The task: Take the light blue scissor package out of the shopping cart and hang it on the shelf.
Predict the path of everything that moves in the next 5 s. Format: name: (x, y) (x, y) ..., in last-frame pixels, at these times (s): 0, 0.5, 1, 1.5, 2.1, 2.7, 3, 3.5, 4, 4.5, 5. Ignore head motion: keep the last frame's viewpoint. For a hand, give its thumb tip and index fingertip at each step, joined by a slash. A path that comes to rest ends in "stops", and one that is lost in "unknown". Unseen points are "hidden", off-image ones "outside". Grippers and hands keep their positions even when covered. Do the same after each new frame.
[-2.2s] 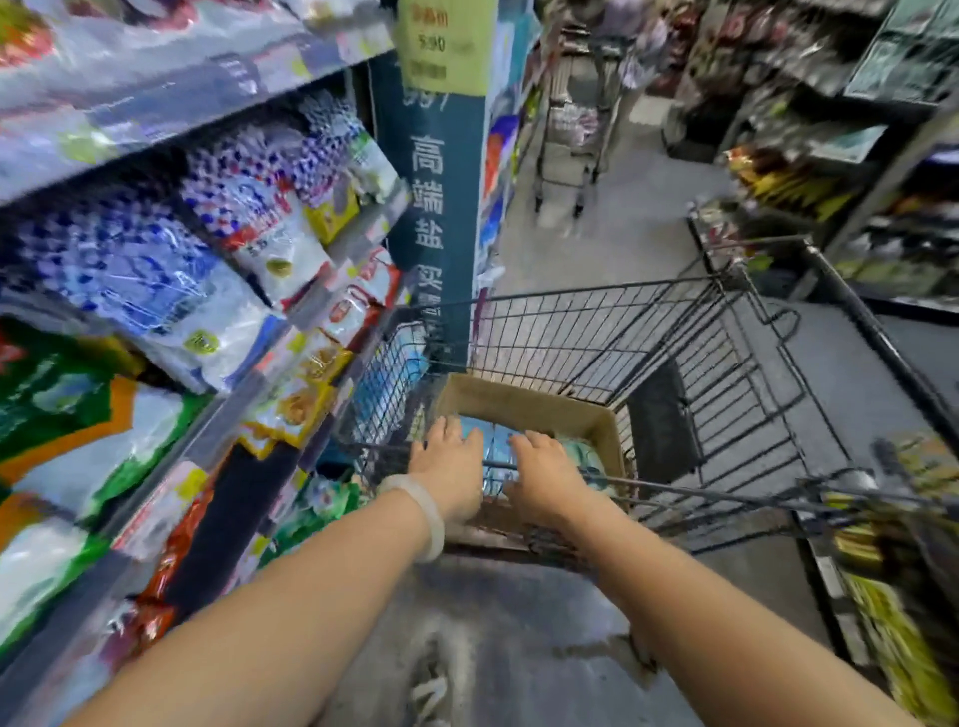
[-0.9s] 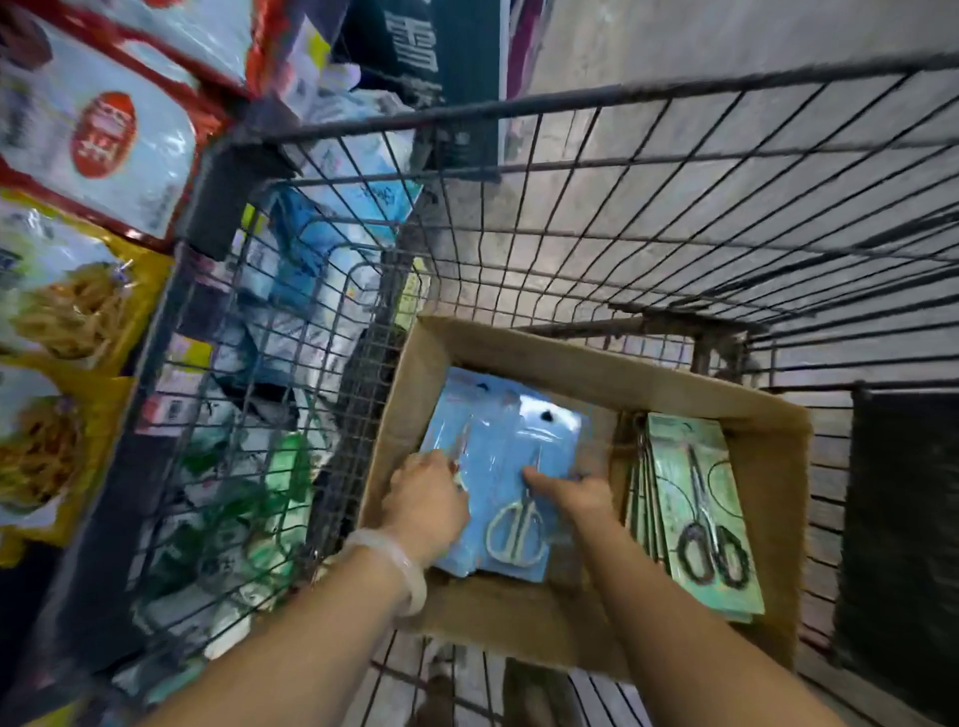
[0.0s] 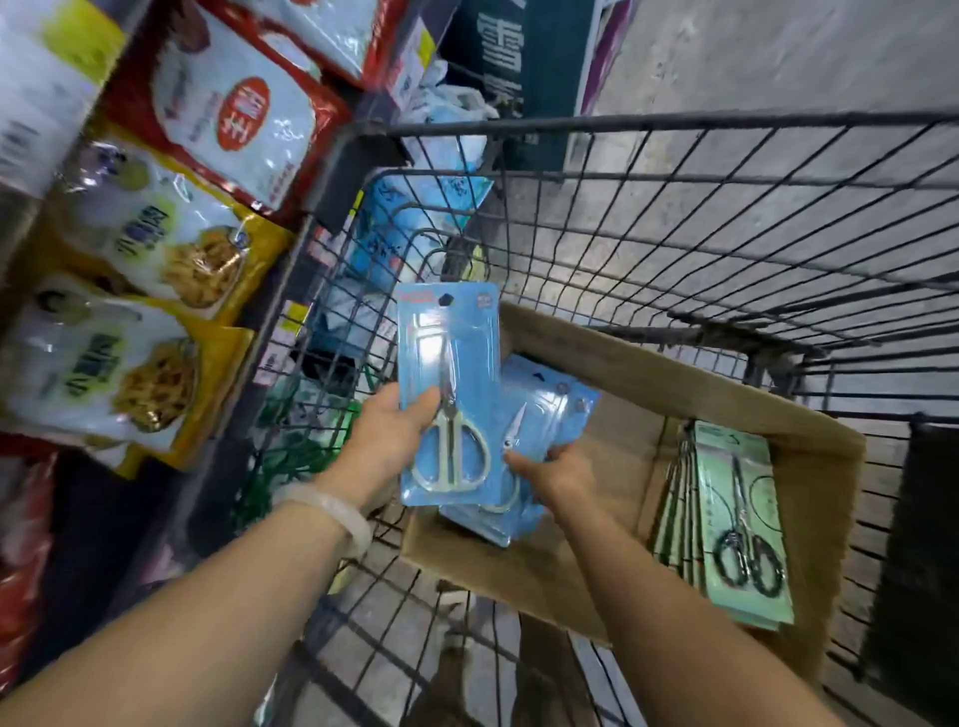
light blue scissor package: (448, 393) (443, 413) (178, 620) hidden hidden hidden hidden hidden hidden hidden hidden
light blue scissor package: (524, 450) (537, 475) (366, 514) hidden hidden hidden hidden hidden hidden hidden hidden
left hand: (440, 384)/(442, 388) (430, 408)/(436, 408) (168, 585)/(209, 568) unknown
right hand: (497, 455)/(525, 452) (549, 491)/(551, 482) (376, 550)/(374, 544) unknown

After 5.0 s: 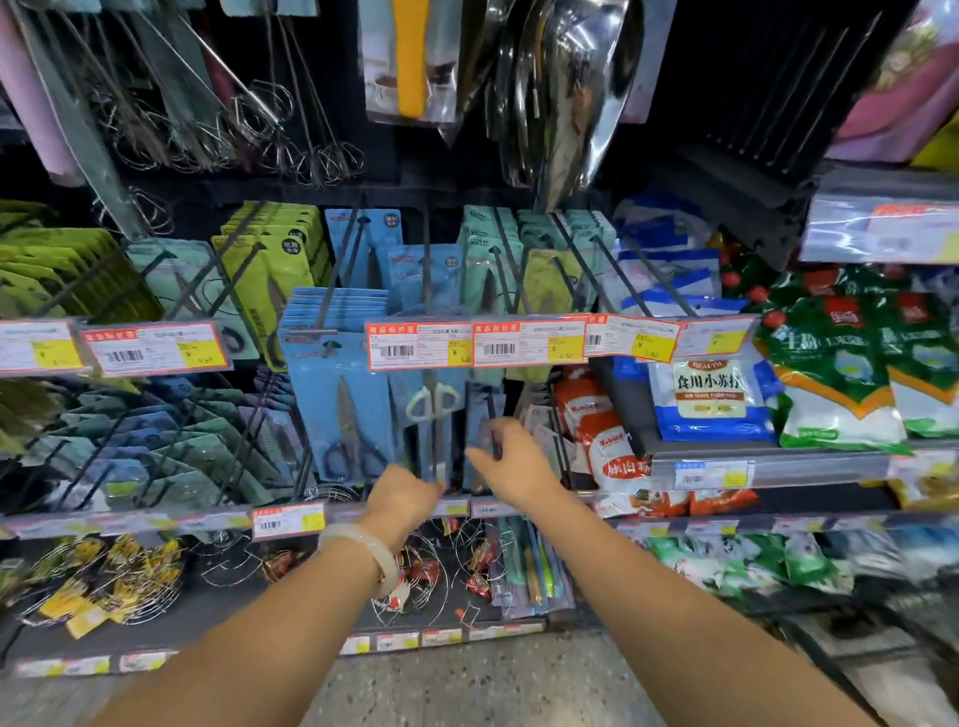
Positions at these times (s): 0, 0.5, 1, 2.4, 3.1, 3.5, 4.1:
left hand: (443, 477)/(408, 473) (763, 540)/(755, 478) outside outside outside outside outside
right hand: (467, 445)/(489, 419) (770, 564)/(784, 511) outside outside outside outside outside

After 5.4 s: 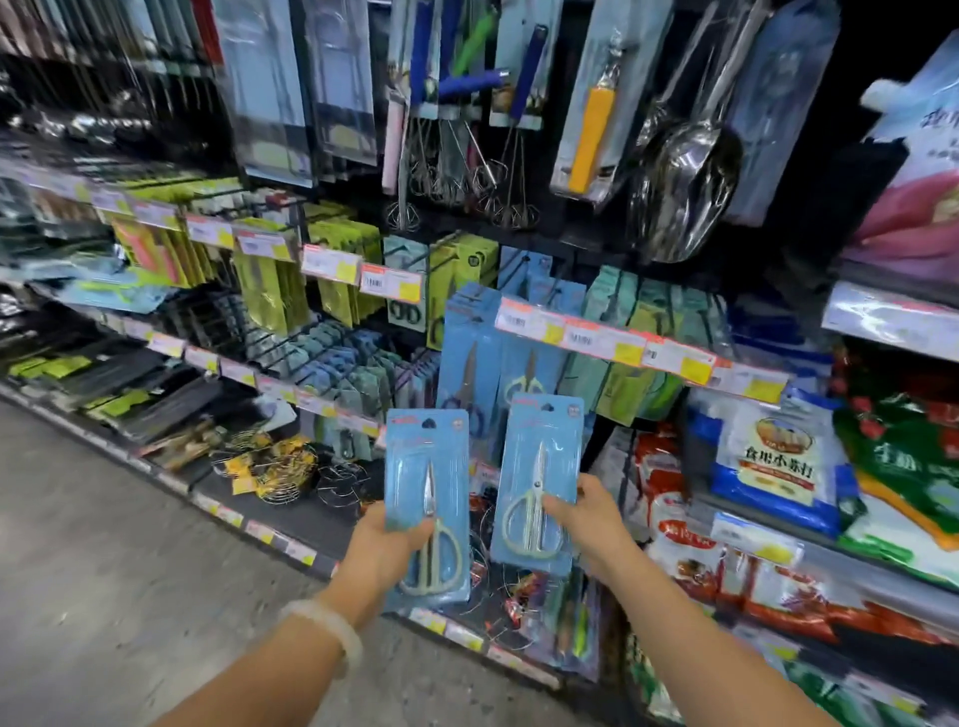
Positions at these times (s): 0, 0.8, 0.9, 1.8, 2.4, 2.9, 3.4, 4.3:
light blue scissor package: (427, 505) (459, 429) (458, 428) (523, 384) (534, 372) (537, 372) (539, 362) (539, 362)
light blue scissor package: (538, 483) (528, 388) (528, 389) hidden hidden hidden hidden hidden
left hand: (434, 523)/(424, 512) (460, 442)/(457, 430) (460, 440)/(457, 429) (503, 381)/(501, 392) (508, 369)/(500, 353) (493, 381)/(479, 363) (647, 523)/(650, 505) outside
right hand: (536, 491)/(550, 484) (537, 393)/(545, 394) (538, 393)/(549, 394) (539, 378)/(538, 370) (551, 372)/(550, 378) (559, 374)/(564, 385) (669, 563)/(693, 543) outside

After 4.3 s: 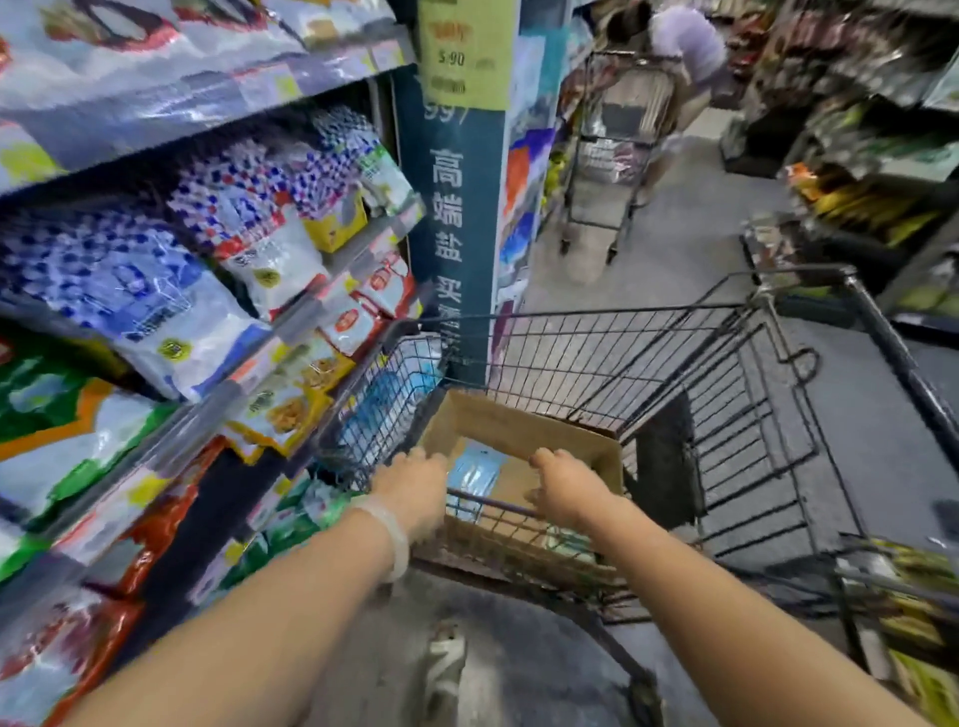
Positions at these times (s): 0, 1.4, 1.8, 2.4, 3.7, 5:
light blue scissor package: (474, 478) (472, 448) (456, 446) (467, 401) hidden hidden
light blue scissor package: hidden hidden (486, 483) (508, 420) hidden hidden
left hand: (437, 495)/(435, 464) (467, 448)/(456, 440) (455, 456)/(446, 453) (467, 413)/(459, 405) unknown
right hand: (527, 490)/(536, 462) (479, 457)/(482, 454) (471, 486)/(487, 499) (506, 426)/(508, 426) unknown

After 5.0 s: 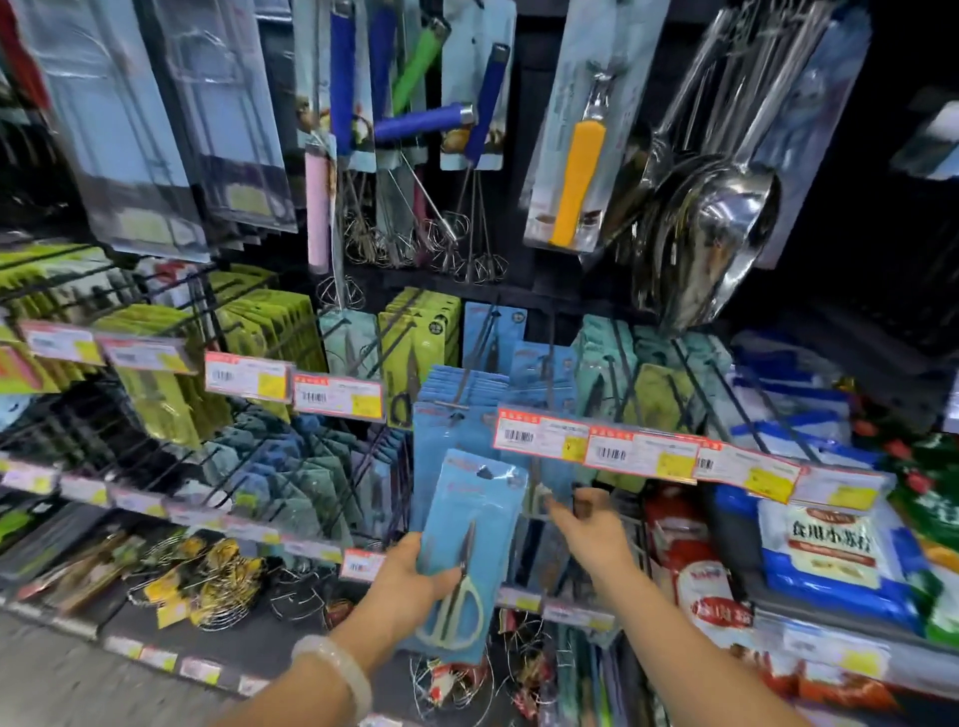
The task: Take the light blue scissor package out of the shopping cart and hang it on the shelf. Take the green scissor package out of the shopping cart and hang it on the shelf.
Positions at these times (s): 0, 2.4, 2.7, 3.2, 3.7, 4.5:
light blue scissor package: (466, 555) (537, 442) (534, 452) (534, 452) hidden hidden
left hand: (459, 572)/(451, 550) (454, 462)/(413, 443) (477, 574)/(448, 556) outside outside outside
right hand: (545, 493)/(560, 501) (534, 458)/(556, 476) (561, 552)/(595, 540) outside outside unknown

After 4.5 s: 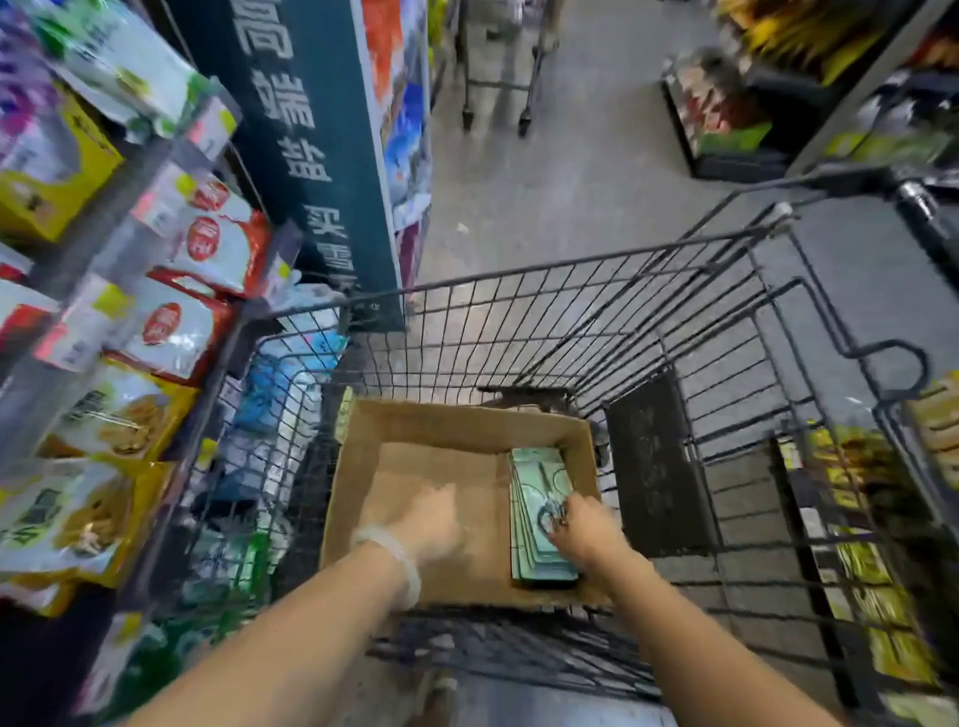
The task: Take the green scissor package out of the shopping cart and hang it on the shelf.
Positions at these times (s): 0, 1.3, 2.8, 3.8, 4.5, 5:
green scissor package: (544, 502) (494, 524) outside hidden hidden hidden
green scissor package: hidden (541, 486) outside hidden hidden hidden
left hand: (467, 524)/(451, 486) (485, 527)/(477, 513) outside unknown
right hand: (550, 533)/(564, 511) (535, 516)/(558, 508) (275, 654)/(270, 656) unknown

